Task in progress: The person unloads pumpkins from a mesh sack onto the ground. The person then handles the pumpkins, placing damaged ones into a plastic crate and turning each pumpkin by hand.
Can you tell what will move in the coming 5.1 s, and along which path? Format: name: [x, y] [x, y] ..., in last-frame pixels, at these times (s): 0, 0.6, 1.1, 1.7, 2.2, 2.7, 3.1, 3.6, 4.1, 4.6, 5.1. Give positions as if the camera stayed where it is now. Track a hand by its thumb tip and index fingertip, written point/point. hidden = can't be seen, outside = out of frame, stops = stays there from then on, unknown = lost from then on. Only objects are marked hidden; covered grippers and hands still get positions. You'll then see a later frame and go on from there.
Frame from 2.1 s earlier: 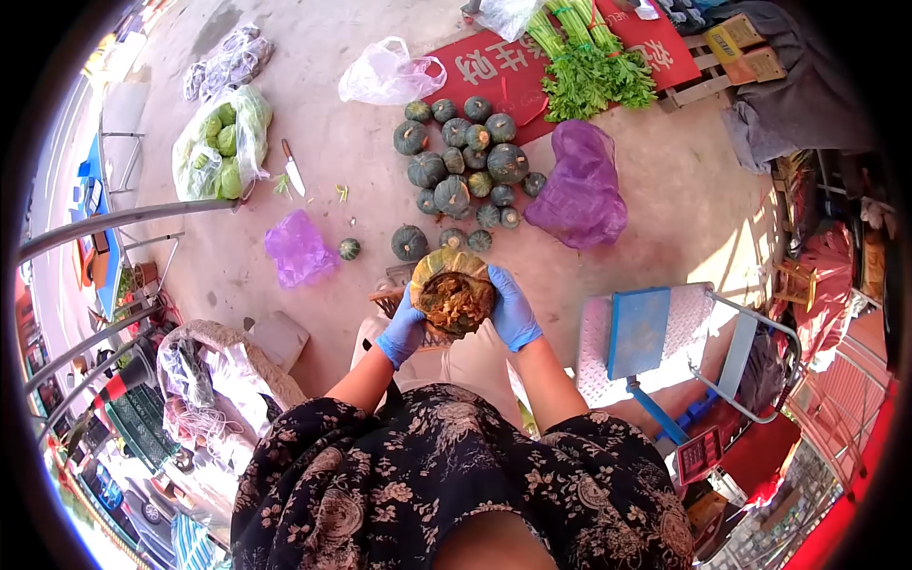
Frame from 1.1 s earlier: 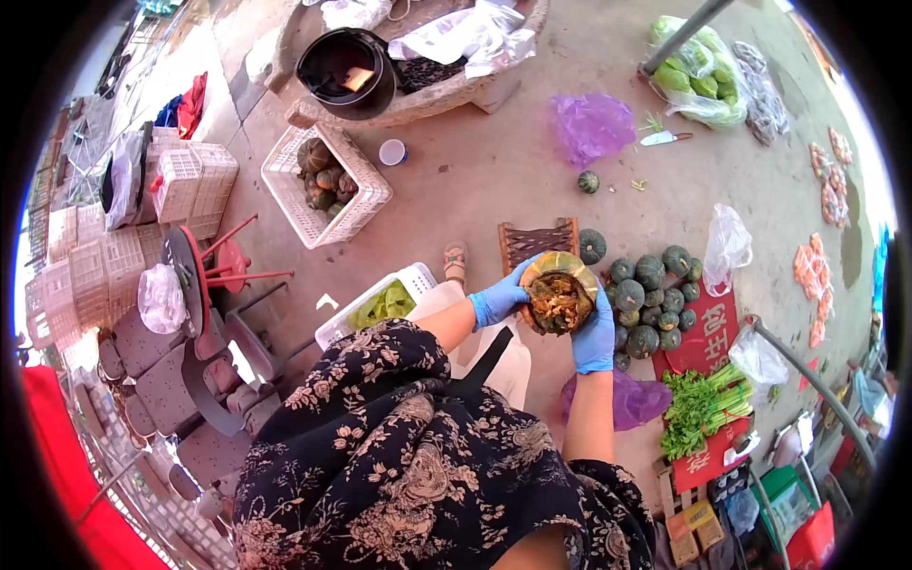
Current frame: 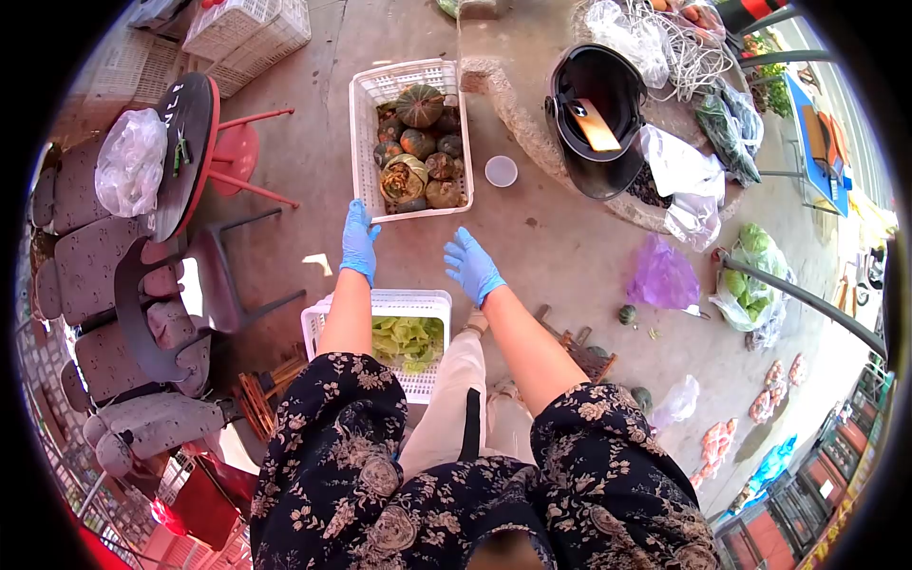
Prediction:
wooden folding stool with woven seat: [581, 356] [581, 356] [581, 356] [581, 356] [559, 375] [501, 412] [521, 402] stops
left hand: [354, 204]/[362, 202] [524, 305]/[529, 303] [598, 402]/[594, 399] [606, 385]/[602, 378] [573, 379]/[580, 353] [505, 421]/[500, 400] [582, 424]/[586, 418] [584, 427]/[586, 422] [560, 434]/[565, 431] [559, 440]/[560, 438] [558, 438]/[559, 436]
right hand: [462, 229]/[453, 238] [547, 315]/[529, 312] [602, 419]/[591, 409] [598, 412]/[592, 408] [589, 389]/[582, 391] [535, 418]/[531, 417] [558, 402]/[552, 397] [586, 422]/[584, 417] [567, 432]/[567, 430] stops

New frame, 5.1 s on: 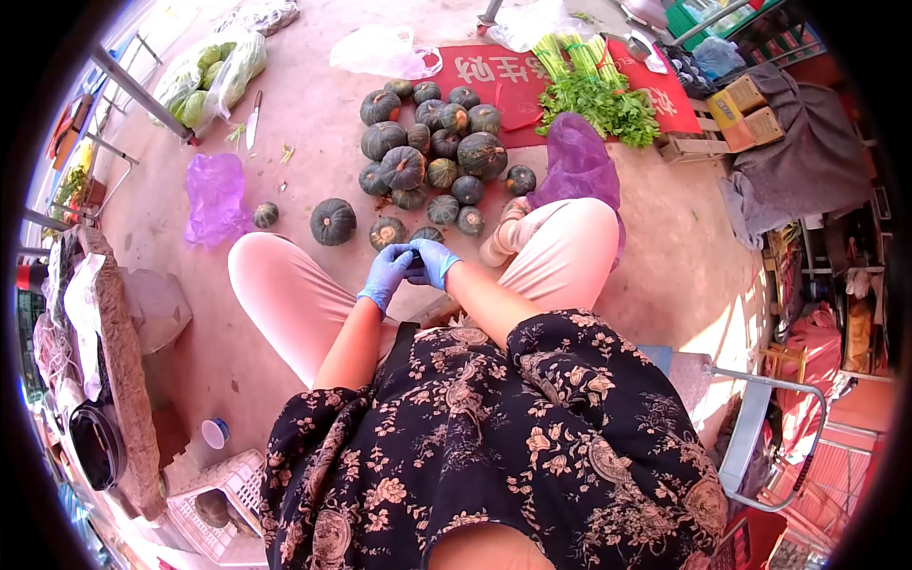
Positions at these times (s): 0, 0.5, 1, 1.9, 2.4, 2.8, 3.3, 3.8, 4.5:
large dark green pumpkin: [482, 155] [482, 155] [482, 155] [480, 151] [420, 100] [341, 132] [325, 118] [365, 124] [347, 114]
left hand: [409, 253]/[411, 248] [367, 216]/[372, 212] [383, 169]/[384, 164] [383, 171]/[381, 164] [345, 125]/[339, 123] [286, 131]/[326, 117] [277, 135]/[315, 108] [319, 127]/[360, 109] unknown
right hand: [409, 242]/[399, 252] [391, 215]/[381, 223] [487, 165]/[483, 170] [497, 147]/[488, 150] [448, 90]/[427, 90] [376, 95]/[361, 121] [354, 103]/[352, 57] [376, 128]/[362, 69] [362, 134]/[342, 82]

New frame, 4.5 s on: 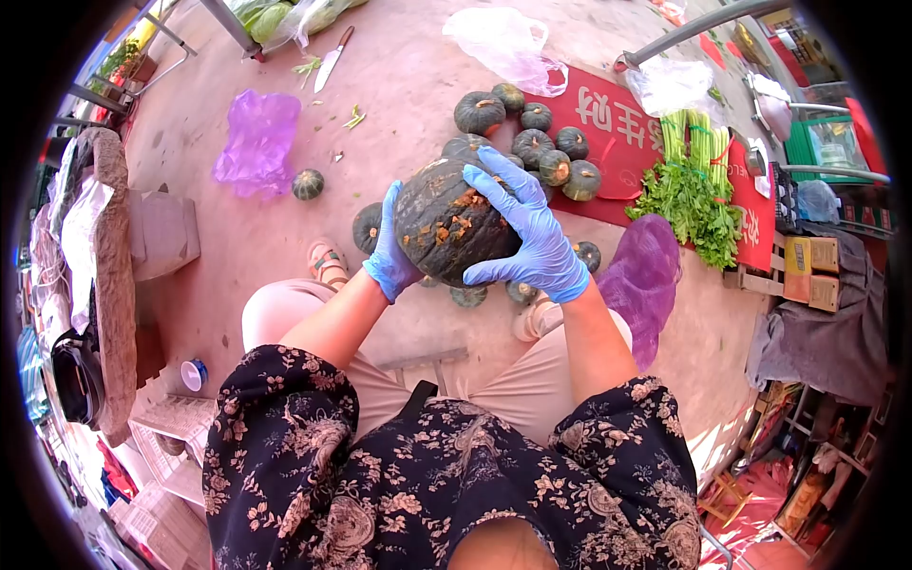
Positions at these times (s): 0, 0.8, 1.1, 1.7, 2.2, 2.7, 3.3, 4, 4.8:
large dark green pumpkin: [456, 222] [295, 269] [250, 312] [259, 316] [274, 282] [237, 346] [248, 319] [255, 304] [244, 316]
right hand: [468, 278]/[470, 172] [302, 347]/[266, 300] [291, 427]/[270, 398] [355, 376]/[354, 371] [336, 381]/[347, 356] [266, 401]/[214, 331] [316, 315]/[362, 291] [397, 340]/[408, 331] [388, 335]/[404, 330]

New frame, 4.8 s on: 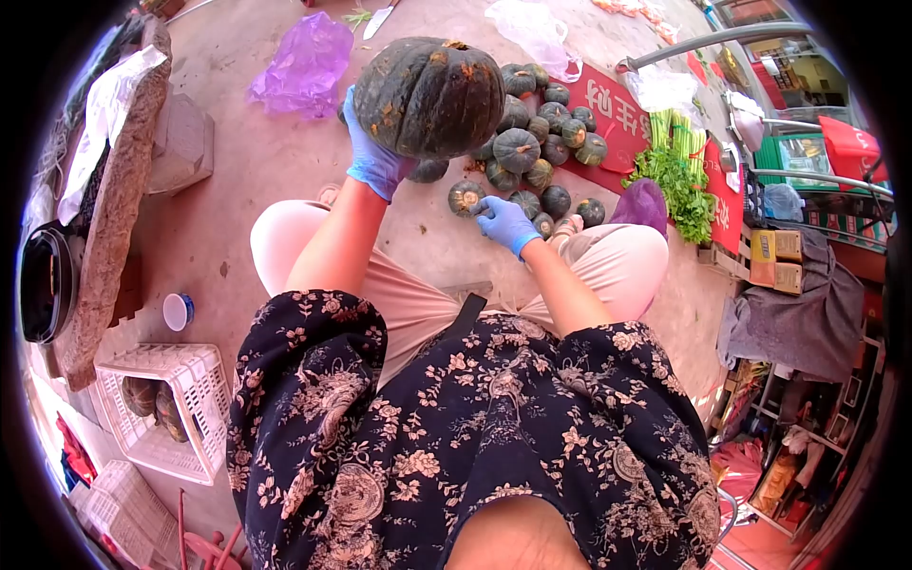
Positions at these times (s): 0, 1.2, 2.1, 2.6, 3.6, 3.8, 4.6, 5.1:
left hand: [392, 98]/[414, 64] [371, 90]/[420, 57] [398, 102]/[437, 68] [367, 88]/[427, 58] [461, 112]/[451, 70] [370, 86]/[420, 56] [359, 86]/[415, 53] [363, 80]/[421, 48]
right hand: [471, 212]/[480, 214] [450, 172]/[466, 69] [468, 155]/[492, 95] [449, 147]/[466, 90] [472, 121]/[521, 59] [430, 153]/[490, 31] [439, 166]/[441, 148] [434, 145]/[435, 127]

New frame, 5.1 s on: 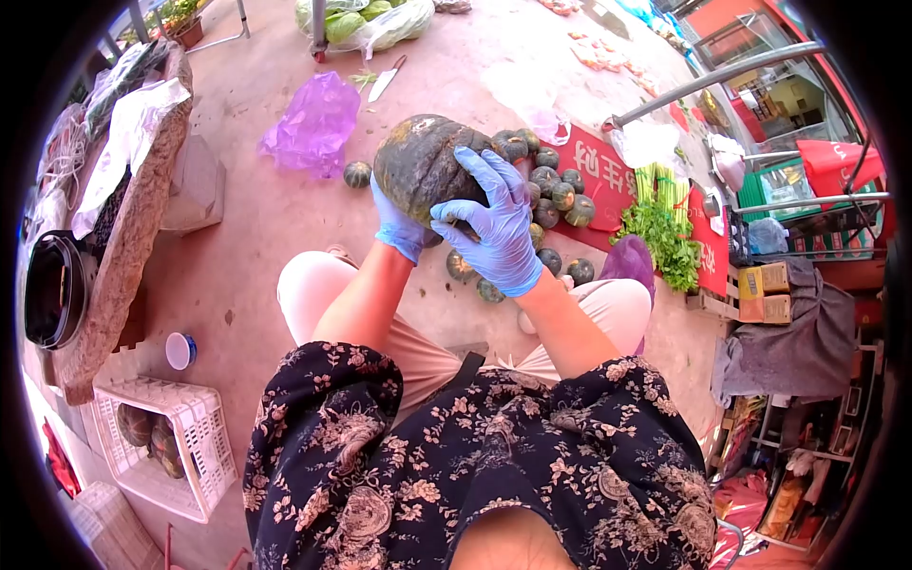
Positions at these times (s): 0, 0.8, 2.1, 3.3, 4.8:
large dark green pumpkin: [433, 172] [445, 189] [483, 181] [482, 177] [474, 172]
left hand: [380, 156]/[430, 130] [392, 173]/[426, 152] [422, 161]/[462, 155] [408, 150]/[458, 142] [412, 155]/[458, 145]
right hand: [444, 222]/[446, 208] [488, 278]/[495, 261] [487, 160]/[531, 128] [543, 174]/[546, 149] [502, 222]/[528, 150]

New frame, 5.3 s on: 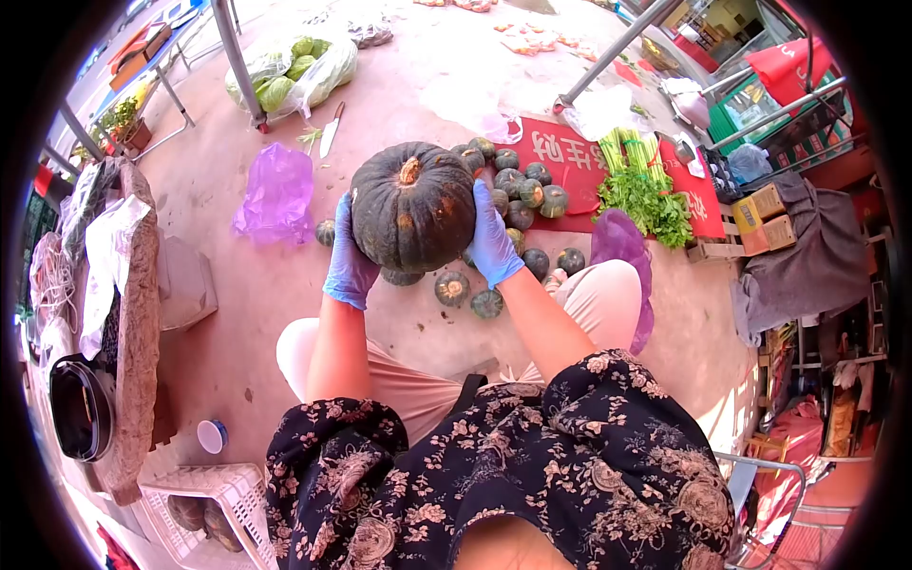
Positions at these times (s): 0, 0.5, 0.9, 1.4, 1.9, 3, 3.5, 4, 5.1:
large dark green pumpkin: [412, 207] [415, 218] [433, 232] [440, 229] [422, 221] [403, 211] [408, 215] [412, 210] [427, 213]
left hand: [344, 198]/[378, 182] [368, 212]/[379, 197] [401, 225]/[393, 195] [373, 211]/[407, 204] [378, 215]/[409, 190] [352, 219]/[389, 194] [355, 220]/[388, 196] [359, 215]/[387, 199] [369, 222]/[399, 205]
right hand: [477, 183]/[459, 172] [432, 249]/[473, 175] [458, 216]/[471, 190] [504, 186]/[469, 184] [411, 234]/[419, 175] [442, 294]/[413, 282] [396, 252]/[383, 207] [482, 191]/[447, 187] [486, 175]/[479, 173]

